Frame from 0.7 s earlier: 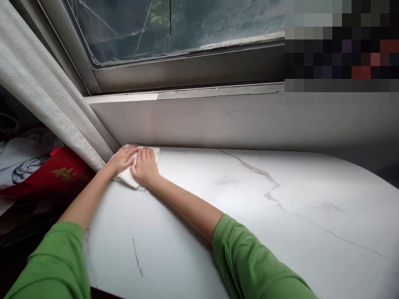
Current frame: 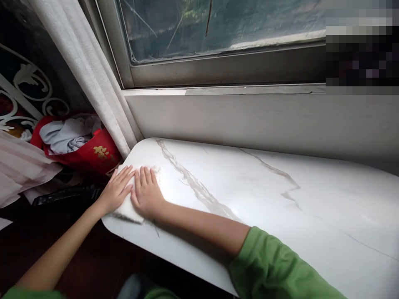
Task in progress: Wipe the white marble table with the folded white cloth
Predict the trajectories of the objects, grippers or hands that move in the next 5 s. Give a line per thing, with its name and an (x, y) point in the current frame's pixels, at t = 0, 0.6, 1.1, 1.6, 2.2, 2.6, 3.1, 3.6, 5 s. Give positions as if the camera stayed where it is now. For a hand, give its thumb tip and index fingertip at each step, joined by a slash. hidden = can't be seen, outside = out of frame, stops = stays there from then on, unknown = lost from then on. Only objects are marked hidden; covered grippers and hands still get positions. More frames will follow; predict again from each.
folded white cloth: (132, 194) (160, 161) (178, 215) (201, 165) (222, 181) (249, 265) (250, 159) (291, 233) (352, 211)
left hand: (131, 184)/(136, 172) (158, 155)/(160, 147) (178, 204)/(180, 185) (198, 164)/(200, 154) (223, 175)/(221, 162) (250, 257)/(246, 222) (250, 153)/(249, 142) (288, 224)/(281, 195) (364, 206)/(348, 181)
right hand: (131, 190)/(136, 171) (160, 159)/(162, 146) (182, 209)/(179, 186) (201, 166)/(199, 152) (224, 180)/(221, 162) (251, 258)/(243, 219) (255, 153)/(250, 142) (291, 224)/(282, 194) (368, 201)/(345, 177)

